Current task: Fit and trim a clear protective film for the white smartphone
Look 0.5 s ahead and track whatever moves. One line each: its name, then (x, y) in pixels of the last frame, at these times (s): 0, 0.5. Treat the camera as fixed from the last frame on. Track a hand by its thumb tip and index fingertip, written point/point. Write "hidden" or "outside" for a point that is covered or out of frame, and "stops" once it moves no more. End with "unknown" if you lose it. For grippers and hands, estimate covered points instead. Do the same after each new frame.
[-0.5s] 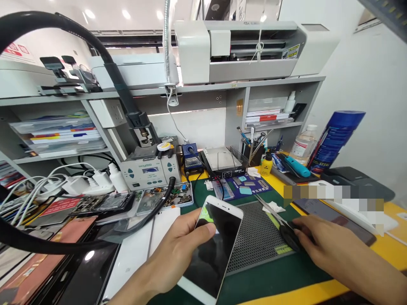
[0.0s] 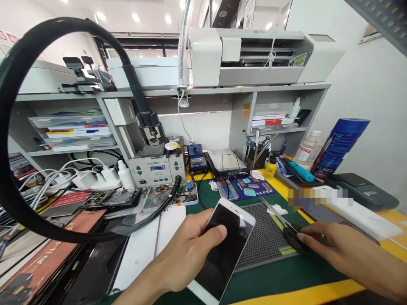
black-handled scissors: (284, 225) (297, 217)
left hand: (227, 224)/(242, 232) (227, 223)/(224, 240)
right hand: (300, 234)/(299, 240) (303, 222)/(304, 227)

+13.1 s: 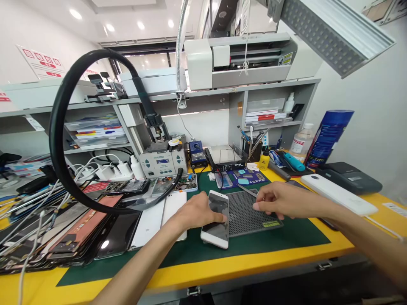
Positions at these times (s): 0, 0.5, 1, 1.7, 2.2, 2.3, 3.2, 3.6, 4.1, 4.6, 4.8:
white smartphone: (216, 219) (221, 202) (228, 215) (230, 218) (232, 220) (232, 222) (232, 224) (231, 227) (235, 221) stops
black-handled scissors: (260, 201) hidden hidden hidden hidden hidden (237, 176) (237, 176) hidden hidden hidden
left hand: (228, 218)/(211, 207) (221, 189)/(216, 188) (211, 186)/(212, 178) (213, 190)/(213, 181) (213, 192)/(215, 180) (213, 193)/(217, 181) (211, 198)/(214, 185) (212, 199)/(222, 184) (215, 193)/(218, 180) (215, 192)/(213, 184) (216, 190)/(213, 183)
right hand: (253, 209)/(262, 211) (226, 191)/(222, 189) (221, 195)/(215, 195) (222, 195)/(213, 194) (223, 196)/(216, 199) (223, 198)/(219, 202) (226, 203)/(223, 204) (224, 207)/(226, 209) (225, 197)/(229, 203) (224, 195)/(223, 200) (225, 195)/(224, 200)

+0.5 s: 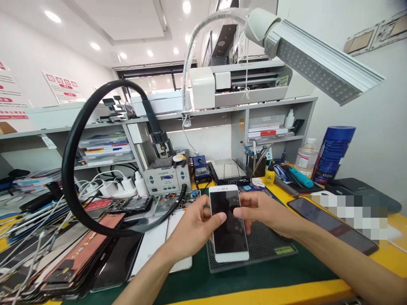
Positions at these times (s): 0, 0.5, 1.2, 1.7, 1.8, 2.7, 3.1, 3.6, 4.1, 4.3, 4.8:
white smartphone: (228, 223) (235, 239) (238, 242) (240, 246) (240, 247) (240, 250) (240, 253) (244, 246) stops
left hand: (229, 212)/(223, 209) (218, 207)/(217, 198) (219, 211)/(219, 201) (220, 214)/(221, 200) (220, 215)/(223, 201) (218, 221)/(220, 206) (219, 222)/(229, 206) (222, 215)/(225, 201) (222, 214)/(220, 204) (223, 212)/(219, 204) (223, 210)/(213, 207)
right hand: (234, 214)/(228, 210) (229, 218)/(222, 218) (229, 217)/(220, 216) (231, 220)/(223, 222) (231, 222)/(227, 226) (235, 227)/(231, 228) (232, 232)/(234, 233) (233, 221)/(237, 227) (232, 218)/(231, 223) stops

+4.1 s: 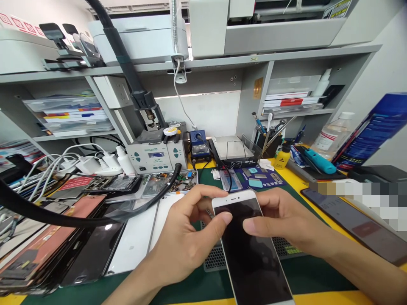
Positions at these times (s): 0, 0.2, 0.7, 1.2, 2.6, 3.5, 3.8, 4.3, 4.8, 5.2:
white smartphone: (251, 246) (250, 248) (249, 249) (250, 248) (251, 210) (254, 205) (254, 205) (254, 204) (250, 204) (247, 202)
left hand: (226, 215)/(223, 199) (228, 213)/(222, 199) (229, 211)/(214, 204) (225, 212)/(213, 204) (239, 222)/(237, 230) (245, 238)/(247, 221) (246, 243)/(249, 222) (250, 246)/(250, 218) (269, 257)/(254, 218) (268, 245)/(258, 252)
right hand: (244, 226)/(238, 228) (243, 225)/(239, 228) (242, 225)/(238, 226) (242, 221)/(244, 226) (248, 187)/(250, 191) (252, 185)/(258, 194) (252, 186)/(257, 194) (251, 183)/(250, 186) (251, 186)/(251, 194) (249, 187)/(249, 195)

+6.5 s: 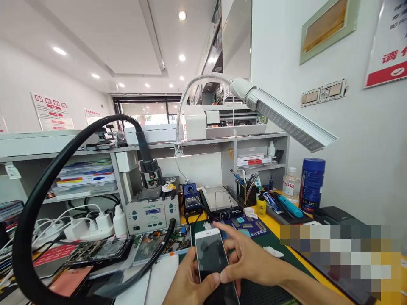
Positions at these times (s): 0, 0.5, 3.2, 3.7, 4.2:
white smartphone: (215, 269) (217, 271) (226, 274) (227, 273) (208, 260)
right hand: (223, 284)/(212, 224) (218, 244)/(215, 239) (217, 241)/(228, 256) (222, 227)/(230, 253) (224, 245)/(226, 254)

